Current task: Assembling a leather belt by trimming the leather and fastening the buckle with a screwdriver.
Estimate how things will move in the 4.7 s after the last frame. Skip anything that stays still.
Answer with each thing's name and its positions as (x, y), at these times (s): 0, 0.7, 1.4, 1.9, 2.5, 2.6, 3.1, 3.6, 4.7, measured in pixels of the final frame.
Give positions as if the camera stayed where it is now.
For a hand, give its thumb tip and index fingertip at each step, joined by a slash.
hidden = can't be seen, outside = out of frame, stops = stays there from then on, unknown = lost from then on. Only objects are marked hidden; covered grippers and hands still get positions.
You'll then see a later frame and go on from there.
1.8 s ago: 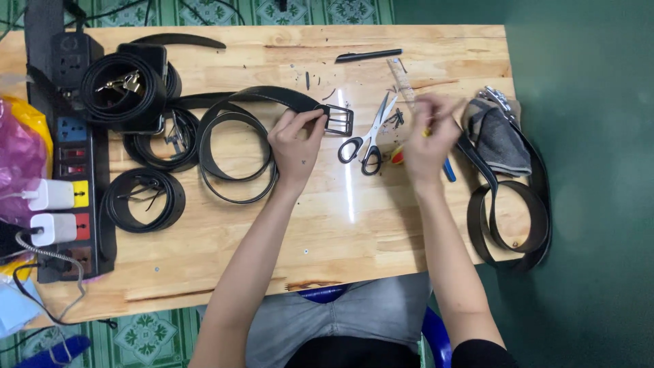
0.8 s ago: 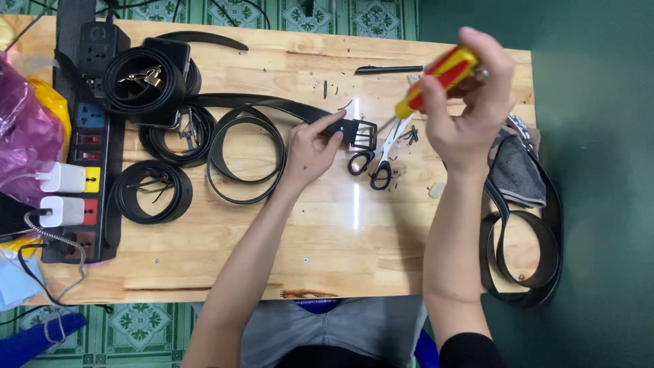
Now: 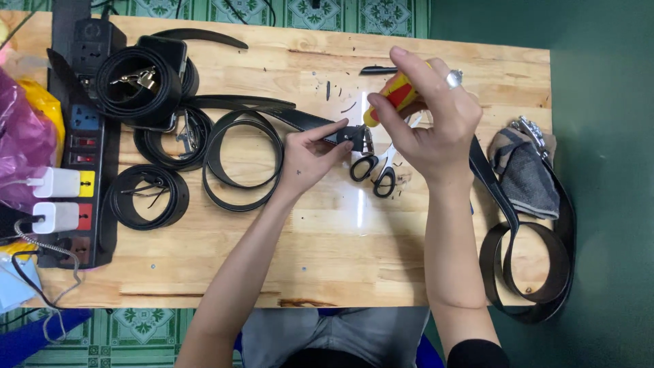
yellow and red screwdriver: (386, 101) (386, 102) (390, 96) (381, 112) (384, 97) (386, 101) (370, 99) (366, 85) (377, 93)
right hand: (370, 89)/(396, 58) (369, 89)/(399, 55) (388, 71)/(411, 41) (362, 98)/(384, 72) (371, 96)/(382, 46) (388, 109)/(407, 32) (349, 132)/(358, 98) (355, 110)/(358, 48) (353, 123)/(360, 68)

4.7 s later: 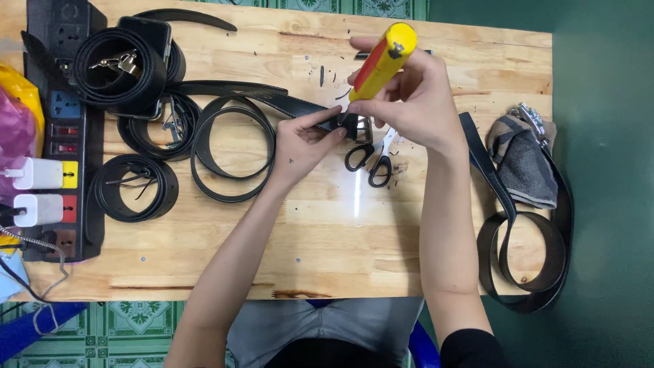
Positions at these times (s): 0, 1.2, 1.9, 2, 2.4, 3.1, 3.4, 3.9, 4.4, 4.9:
yellow and red screwdriver: (372, 76) (375, 80) (374, 84) (370, 78) (366, 83) (378, 89) (368, 89) (368, 88) (363, 104) (363, 115)
left hand: (344, 131)/(341, 108) (340, 128)/(340, 106) (339, 125)/(338, 101) (339, 127)/(338, 101) (344, 132)/(337, 101) (342, 130)/(335, 100) (341, 128)/(337, 101) (340, 128)/(335, 100) (341, 124)/(332, 99) (335, 122)/(326, 96)
right hand: (346, 108)/(353, 49) (345, 108)/(351, 61) (341, 102)/(349, 65) (349, 106)/(349, 73) (356, 105)/(346, 78) (339, 109)/(346, 78) (343, 108)/(350, 100) (346, 108)/(346, 79) (349, 99)/(342, 70) (344, 104)/(364, 103)

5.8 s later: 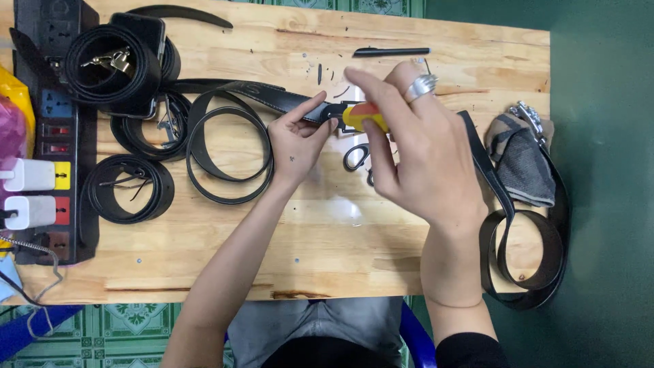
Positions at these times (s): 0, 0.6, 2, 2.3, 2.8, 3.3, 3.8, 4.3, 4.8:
yellow and red screwdriver: (360, 116) (377, 121) (505, 137) (466, 153) (436, 141) stops
left hand: (334, 119)/(325, 93) (334, 120)/(325, 93) (335, 119)/(335, 107) (333, 114)/(334, 107) (327, 114)/(328, 91) (323, 113)/(322, 83) (325, 116)/(327, 82) (319, 114)/(303, 79) (317, 114)/(303, 79)
right hand: (373, 114)/(350, 75) (346, 99)/(384, 112) (492, 52)/(487, 57) (435, 91)/(438, 97) (421, 101)/(425, 99) (423, 109)/(441, 95) (399, 105)/(417, 69) (340, 118)/(338, 89) (332, 123)/(337, 91)

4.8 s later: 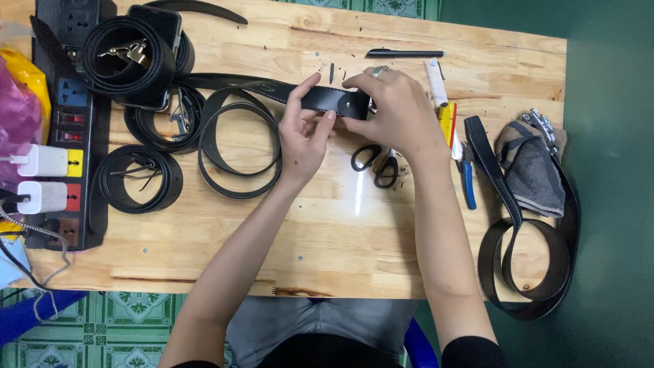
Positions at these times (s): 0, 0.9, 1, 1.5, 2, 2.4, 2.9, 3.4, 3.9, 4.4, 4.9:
black leather belt with dark pin buckle: (277, 90) (280, 90) (280, 90) (279, 91) (281, 89) (291, 93) (296, 94) (294, 95) (292, 97) stops
yellow and red screwdriver: (448, 128) (448, 128) (448, 128) (448, 128) (448, 128) (448, 128) (450, 149) (480, 123) (429, 88) (415, 84) (393, 90)
left hand: (329, 112)/(316, 77) (349, 120)/(331, 98) (350, 121)/(330, 102) (348, 121)/(327, 108) (347, 121)/(339, 105) (342, 123)/(345, 99) (353, 124)/(350, 106) (352, 124)/(354, 110) (355, 126)/(355, 111) (355, 126)/(356, 116) (350, 127)/(348, 107)
right hand: (343, 123)/(350, 90) (366, 129)/(355, 140) (362, 133)/(348, 123) (363, 134)/(346, 108) (359, 130)/(351, 97) (355, 130)/(348, 103) (436, 123)/(454, 104) (480, 99)/(477, 58) (410, 77)/(439, 37) (396, 78)/(422, 39) (412, 79)/(390, 62)

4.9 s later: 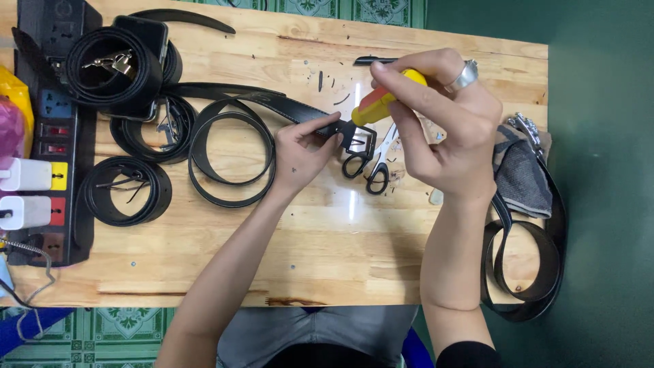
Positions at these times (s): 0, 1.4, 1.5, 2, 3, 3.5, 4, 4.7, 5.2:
yellow and red screwdriver: (374, 106) (363, 117) (363, 117) (354, 122) (353, 129) (355, 123) (353, 121) (357, 116) (371, 120)
left hand: (339, 134)/(337, 114) (339, 131)/(332, 106) stops
right hand: (397, 88)/(375, 71) (387, 111)/(357, 74) (386, 105)/(357, 81) (377, 87)/(352, 64) (377, 115)/(370, 114) (364, 113)/(371, 92) (372, 106)/(360, 84) (369, 107)/(359, 78) (382, 122)/(400, 107)

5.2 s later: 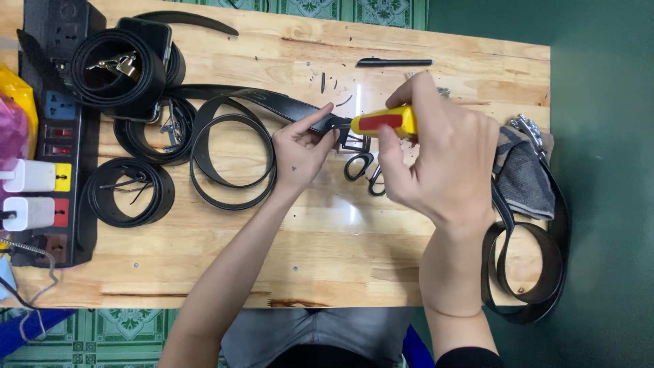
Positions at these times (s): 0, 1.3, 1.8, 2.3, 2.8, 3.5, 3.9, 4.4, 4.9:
yellow and red screwdriver: (374, 123) (376, 110) (376, 115) (377, 112) (369, 111) (371, 112) (460, 130) (439, 156) (439, 156)
right hand: (385, 124)/(403, 110) (401, 120)/(381, 77) (363, 101)/(374, 72) (390, 105)/(388, 88) (397, 103)/(381, 55) (364, 119)/(387, 82) (510, 52)/(496, 46) (440, 113)/(431, 112) (433, 109)/(432, 102)

